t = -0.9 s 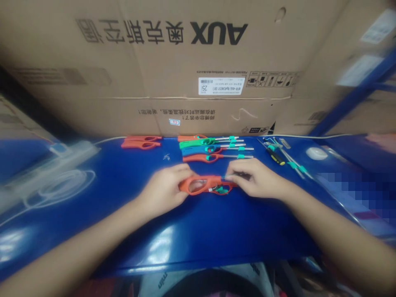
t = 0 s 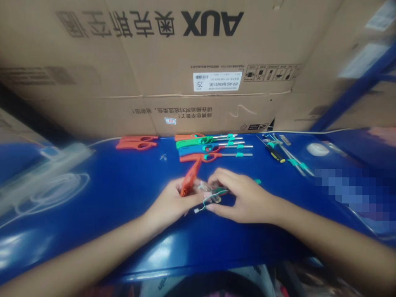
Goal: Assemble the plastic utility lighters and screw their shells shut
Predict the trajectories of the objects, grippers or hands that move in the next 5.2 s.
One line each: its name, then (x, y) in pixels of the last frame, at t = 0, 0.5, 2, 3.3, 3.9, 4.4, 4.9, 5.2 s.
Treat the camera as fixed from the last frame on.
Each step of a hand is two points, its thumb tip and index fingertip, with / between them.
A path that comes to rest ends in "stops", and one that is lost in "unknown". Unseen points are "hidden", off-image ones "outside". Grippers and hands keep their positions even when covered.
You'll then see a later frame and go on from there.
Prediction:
orange lighter shell half: (190, 177) (195, 183) (191, 184) (156, 183) (134, 152) (124, 154) stops
orange lighter shell half: hidden hidden (197, 183) (159, 181) (136, 154) hidden hidden hidden
metal lighter nozzle with wires: (226, 190) (240, 182) (280, 137) hidden hidden hidden hidden hidden
orange utility lighter casing: (200, 157) (200, 157) (200, 157) (200, 157) (200, 163) (206, 179) (206, 183) (207, 186)
metal lighter nozzle with wires: (237, 154) (237, 154) (237, 154) (237, 154) (237, 165) (250, 174) (251, 173) (253, 178)
left hand: (213, 196)/(209, 192) (200, 191)/(200, 185) (191, 197)/(197, 178) (140, 190)/(153, 184) (137, 153)/(131, 153) (187, 175)/(188, 168) (201, 189)/(205, 180) (203, 192)/(206, 183)
right hand: (212, 204)/(211, 192) (223, 188)/(222, 189) (276, 139)/(281, 138) (281, 168)/(280, 165) (230, 167)/(227, 166) (221, 187)/(222, 174) (219, 190)/(221, 178) (220, 195)/(223, 182)

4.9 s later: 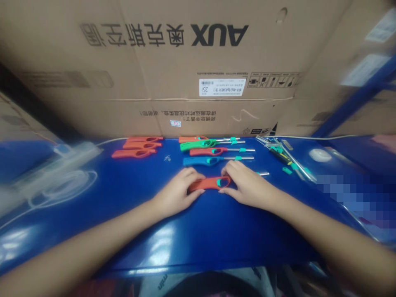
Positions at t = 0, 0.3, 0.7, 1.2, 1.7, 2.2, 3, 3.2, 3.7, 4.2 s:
orange utility lighter casing: (209, 183) (210, 186) (211, 188) (211, 188) (212, 190) (212, 190) (209, 186) (208, 183) (203, 171) (194, 180)
metal lighter nozzle with wires: (252, 175) (254, 180) (256, 184) (256, 185) (257, 188) (257, 190) (254, 184) (247, 182) (234, 178) (242, 179)
left hand: (203, 190)/(207, 181) (206, 192)/(208, 184) (206, 193)/(208, 185) (206, 193)/(208, 185) (206, 194)/(208, 186) (206, 195)/(208, 186) (209, 193)/(211, 184) (208, 188)/(210, 180) (202, 179)/(204, 173) (203, 186)/(190, 184)
right hand: (221, 191)/(224, 179) (222, 196)/(226, 184) (222, 198)/(226, 186) (222, 198)/(226, 186) (223, 200)/(227, 189) (221, 201)/(227, 190) (216, 198)/(221, 181) (215, 195)/(221, 177) (220, 177)/(222, 185) (221, 187)/(228, 191)

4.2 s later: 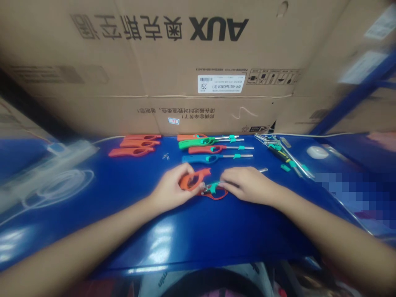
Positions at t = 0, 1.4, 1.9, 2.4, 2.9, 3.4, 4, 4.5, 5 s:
orange utility lighter casing: (193, 178) (179, 162) (196, 176) (192, 173) (197, 186) (193, 180) (201, 184) (146, 174) (135, 158)
orange lighter shell half: (209, 192) (209, 192) (209, 192) (209, 192) (209, 192) (203, 186) (203, 186) (148, 176) (136, 160)
metal lighter nozzle with wires: (241, 177) (249, 164) (229, 192) (244, 162) (280, 139) (276, 137) hidden hidden hidden
blue utility lighter casing: (200, 158) (200, 158) (200, 158) (200, 158) (200, 158) (200, 158) (200, 158) (214, 174) (211, 185)
metal lighter nozzle with wires: (238, 156) (238, 156) (238, 156) (238, 156) (238, 156) (238, 156) (239, 161) (253, 172) (253, 176)
left hand: (202, 184)/(189, 182) (188, 170)/(183, 166) (210, 190)/(208, 186) (201, 181)/(199, 174) (199, 196)/(200, 184) (191, 191)/(199, 174) (196, 189)/(203, 176) (130, 177)/(142, 175) (128, 158)/(132, 158)
right hand: (220, 185)/(227, 189) (232, 166)/(234, 172) (219, 202)/(217, 203) (232, 165)/(234, 170) (276, 140)/(278, 141) (272, 141)/(270, 133) (230, 169)/(222, 164) (248, 173)/(234, 171) (222, 194)/(221, 180)

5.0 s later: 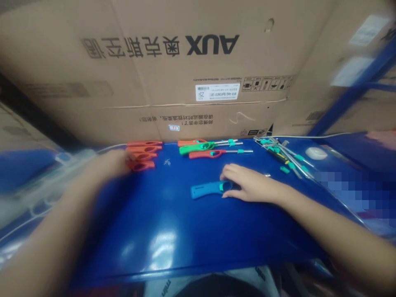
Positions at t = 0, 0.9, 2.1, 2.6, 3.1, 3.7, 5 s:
blue utility lighter casing: (212, 189) (212, 190) (211, 193) (209, 186) (209, 185) (202, 170) (201, 189)
metal lighter nozzle with wires: (252, 178) (259, 185) (259, 188) (253, 182) (246, 180) (239, 179) (243, 176)
left hand: (131, 164)/(135, 165) (206, 198)/(210, 188) (209, 202)/(215, 189) (207, 194)/(210, 187) (205, 192)/(209, 185) (199, 180)/(200, 172) (196, 191)/(203, 187)
right hand: (223, 198)/(222, 183) (224, 199)/(224, 186) (218, 201)/(219, 192) (214, 192)/(223, 179) (219, 174)/(226, 185) (222, 184)/(229, 189) (224, 186)/(232, 191)

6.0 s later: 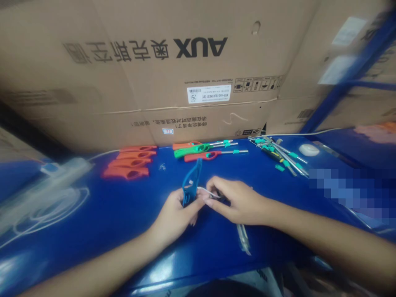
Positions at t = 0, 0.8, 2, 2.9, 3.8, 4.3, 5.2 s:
blue utility lighter casing: (191, 183) (201, 192) (181, 188) (136, 149) stops
blue lighter shell half: (210, 198) (210, 198) (181, 192) (136, 151) (138, 147) stops
metal lighter nozzle with wires: (224, 196) (241, 181) (265, 212) (270, 138) hidden hidden hidden
clear fuel tank: (243, 238) (243, 238) (263, 236) hidden hidden hidden hidden
red utility lighter casing: (202, 156) (202, 156) (202, 156) (202, 156) (201, 157) (201, 172) (207, 187)
metal lighter nozzle with wires: (235, 152) (235, 152) (235, 152) (235, 152) (232, 152) (240, 168) (249, 184)
green utility lighter: (196, 149) (196, 149) (196, 149) (196, 149) (194, 150) (199, 159) (198, 164)
left hand: (211, 195)/(208, 197) (205, 203)/(202, 194) (171, 200)/(174, 192) (129, 156)/(131, 150) (181, 160)/(187, 149) (185, 166)/(195, 160) (205, 195)/(207, 183)
right hand: (207, 202)/(210, 196) (219, 184)/(214, 183) (252, 232)/(258, 217) (267, 145)/(271, 139) (231, 156)/(226, 146) (214, 176)/(216, 176) (213, 195)/(216, 187)

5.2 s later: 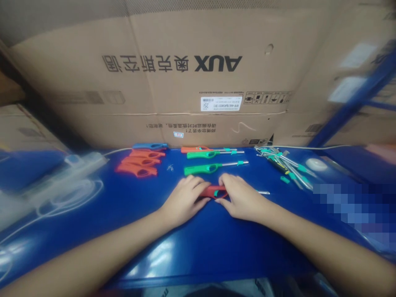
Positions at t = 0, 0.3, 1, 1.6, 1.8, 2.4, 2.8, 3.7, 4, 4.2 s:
red utility lighter casing: (212, 191) (213, 189) (211, 194) (200, 178) (189, 168) (203, 187) (202, 186) (189, 173) (185, 175) (185, 179)
metal lighter nozzle with wires: (254, 192) (252, 191) (235, 191) (238, 185) (238, 186) (236, 181) (237, 180) (233, 178) (236, 167) (235, 171)
small green trigger: (216, 194) (215, 192) (210, 196) (209, 190) (214, 200) (232, 200) stops
left hand: (210, 199)/(212, 187) (208, 194)/(209, 189) (205, 196)/(209, 183) (203, 187)/(202, 189) (195, 178)/(196, 185) (207, 194)/(209, 188) (205, 192)/(205, 190) (191, 180)/(181, 182) (185, 180)/(179, 181) (184, 183)/(184, 180)
right hand: (218, 200)/(221, 191) (216, 196)/(220, 182) (224, 204)/(222, 200) (219, 190)/(225, 196) (221, 193)/(228, 198) (225, 182)/(226, 187) (221, 186)/(227, 190) (228, 179)/(236, 189) (233, 169)/(238, 180) (230, 173)/(236, 185)

